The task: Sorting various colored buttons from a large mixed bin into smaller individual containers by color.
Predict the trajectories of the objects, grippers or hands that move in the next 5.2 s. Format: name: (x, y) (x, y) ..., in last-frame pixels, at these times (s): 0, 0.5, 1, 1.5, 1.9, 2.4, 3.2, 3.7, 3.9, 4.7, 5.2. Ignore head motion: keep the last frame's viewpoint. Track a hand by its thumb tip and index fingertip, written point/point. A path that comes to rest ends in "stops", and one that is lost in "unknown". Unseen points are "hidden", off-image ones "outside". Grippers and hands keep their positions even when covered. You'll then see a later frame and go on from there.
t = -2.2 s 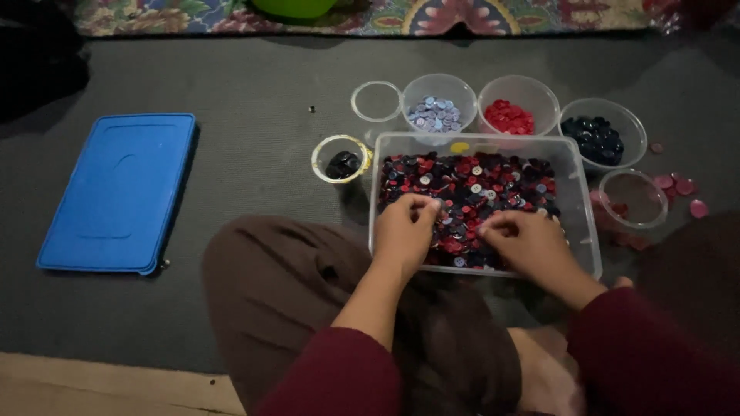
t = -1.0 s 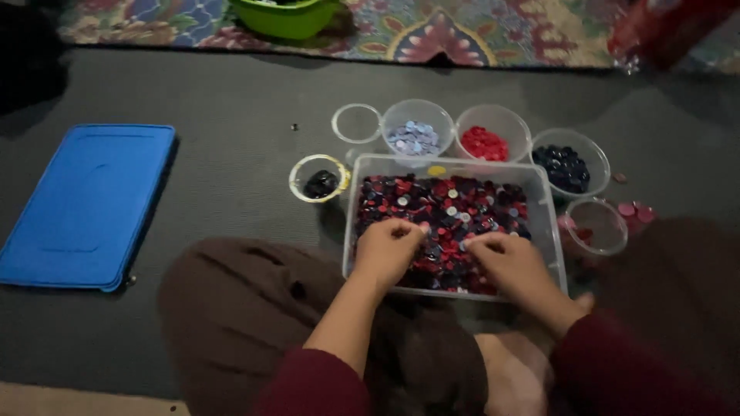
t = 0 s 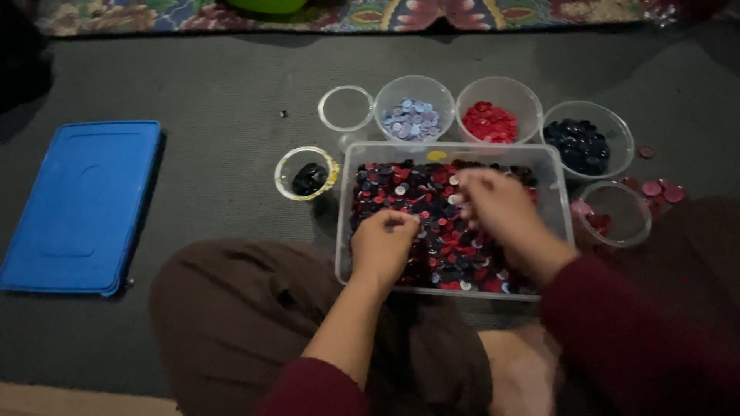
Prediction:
light blue button: (415, 220) (424, 131) hidden hidden hidden hidden hidden hidden hidden hidden hidden
light blue button: hidden hidden hidden hidden hidden hidden hidden (457, 231) (454, 231) (444, 120) hidden
light blue button: hidden hidden hidden hidden hidden hidden hidden hidden hidden (410, 219) (411, 128)
left hand: (416, 226)/(413, 227) (424, 134)/(411, 138) (425, 255)/(420, 231) (390, 238)/(379, 219) (404, 232)/(412, 208) (376, 242)/(383, 239) (392, 229)/(387, 223) (392, 233)/(389, 221) (398, 239)/(379, 219) (405, 224)/(399, 220) (408, 135)/(406, 132)
right hand: (462, 180)/(455, 183) (470, 219)/(463, 210) (437, 251)/(433, 239) (467, 257)/(469, 243) (459, 248)/(457, 232) (444, 252)/(442, 245) (443, 242)/(443, 239) (465, 240)/(466, 237) (463, 239)/(462, 237) (442, 126)/(439, 126) (463, 217)/(463, 211)

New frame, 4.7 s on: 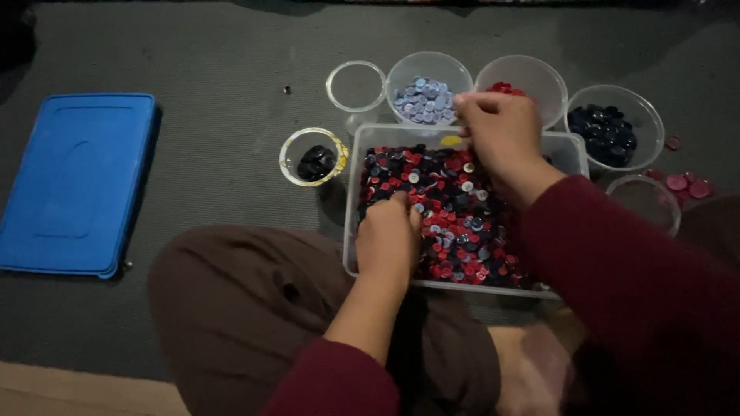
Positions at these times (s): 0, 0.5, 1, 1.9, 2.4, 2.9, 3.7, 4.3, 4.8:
light blue button: (419, 208) (424, 109) hidden hidden hidden hidden hidden hidden hidden
light blue button: hidden hidden hidden hidden (417, 206) (427, 117) hidden hidden hidden
left hand: (413, 212)/(406, 209) (421, 117)/(418, 113) (418, 214)/(416, 207) (406, 210)/(406, 214) (412, 210)/(414, 212) (430, 122)/(405, 121) (405, 215)/(399, 203) (398, 200)/(396, 200) (384, 187)/(386, 188)
right hand: (457, 107)/(453, 107) (476, 206)/(475, 199) (449, 230)/(444, 223) (444, 238)/(442, 227) (451, 235)/(451, 225) (456, 235)/(459, 222) (460, 169)/(461, 163) (434, 211)/(434, 203) (414, 221)/(408, 210)

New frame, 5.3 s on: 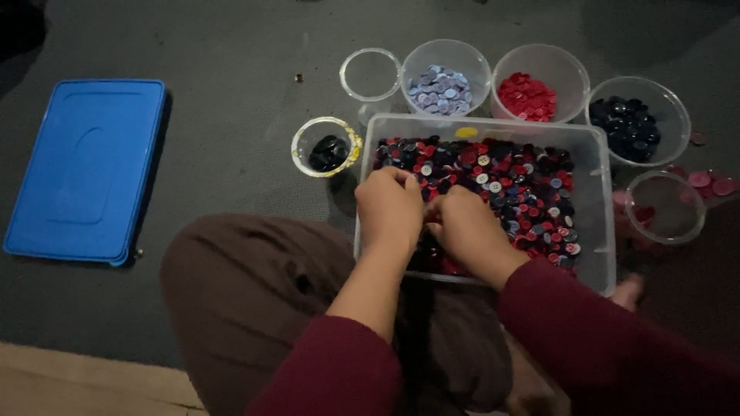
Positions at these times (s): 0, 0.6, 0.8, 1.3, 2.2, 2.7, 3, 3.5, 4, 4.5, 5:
light blue button: hidden (456, 192) (469, 183) (467, 107) hidden hidden hidden hidden hidden hidden hidden
left hand: (407, 179)/(412, 185) (442, 118)/(430, 114) (462, 187)/(462, 188) (395, 219)/(396, 204) (415, 210)/(404, 183) (410, 201)/(404, 184) (411, 212)/(414, 202) (416, 210)/(418, 204) (420, 211)/(419, 208) (420, 207)/(424, 203) (417, 203)/(418, 200)
right hand: (432, 230)/(430, 218) (466, 196)/(457, 196) (468, 187)/(471, 182) (458, 115)/(454, 111) (458, 216)/(458, 192) (437, 237)/(425, 226) (473, 207)/(465, 171) (467, 183)/(463, 169) (477, 179)/(474, 176) (459, 192)/(455, 184) (486, 174)/(484, 157)

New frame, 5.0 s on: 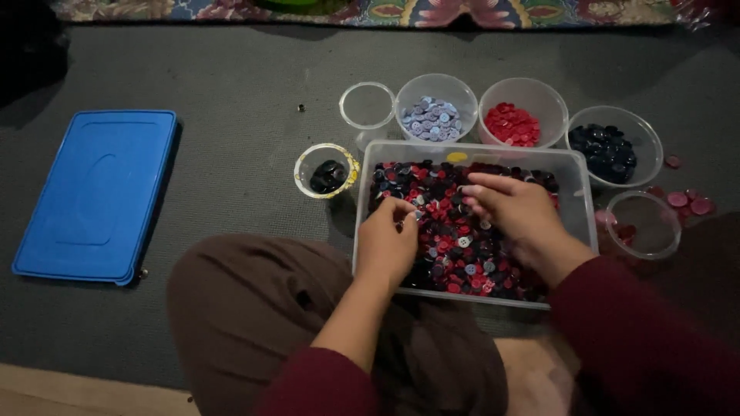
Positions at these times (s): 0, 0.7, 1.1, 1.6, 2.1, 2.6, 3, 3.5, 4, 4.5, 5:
light blue button: (417, 215) (439, 136) hidden hidden hidden hidden hidden hidden hidden hidden hidden
light blue button: hidden hidden hidden hidden hidden hidden hidden hidden (466, 251) (463, 238) (477, 208)
light blue button: hidden hidden hidden hidden hidden hidden hidden hidden hidden (451, 238) (438, 214)
left hand: (412, 218)/(413, 216) (441, 140)/(436, 143) (408, 176)/(401, 171) (440, 218)/(415, 187) (469, 263)/(422, 224) (453, 193)/(430, 183) (425, 241)/(430, 234) (427, 252)/(426, 237) (440, 242)/(432, 236) (445, 235)/(437, 232) (429, 222)/(431, 219)
right hand: (476, 190)/(474, 175) (469, 174)/(479, 160) (492, 218)/(504, 191) (502, 242)/(477, 233) (482, 278)/(500, 244) (525, 218)/(519, 198) (531, 241)/(528, 233) (501, 258)/(500, 251) (475, 255)/(474, 250) (472, 246)/(472, 239) (482, 219)/(486, 219)

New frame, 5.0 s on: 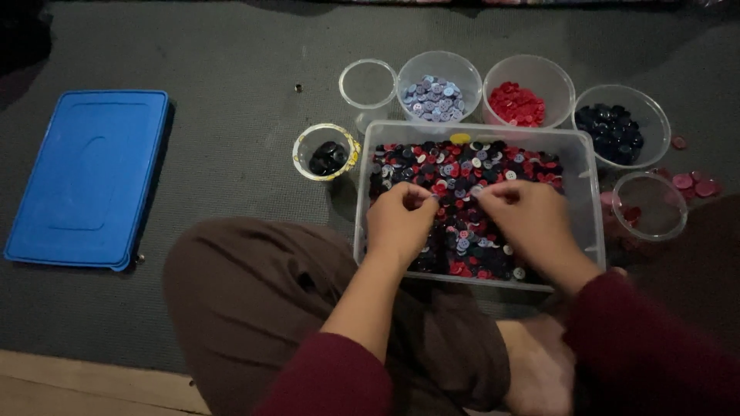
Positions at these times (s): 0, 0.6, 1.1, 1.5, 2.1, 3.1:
light blue button: hidden hidden (467, 243) (469, 232) (473, 216) hidden
light blue button: hidden hidden (486, 242) (484, 242) (496, 201) hidden
left hand: (427, 204)/(429, 202) (423, 176)/(420, 185) (451, 221)/(452, 221) (447, 243)/(458, 243) (466, 222)/(468, 220) (439, 150)/(438, 144)
right hand: (481, 201)/(485, 201) (486, 161)/(490, 171) (500, 244)/(498, 237) (493, 248)/(486, 239) (504, 208)/(504, 210) (517, 218)/(516, 205)

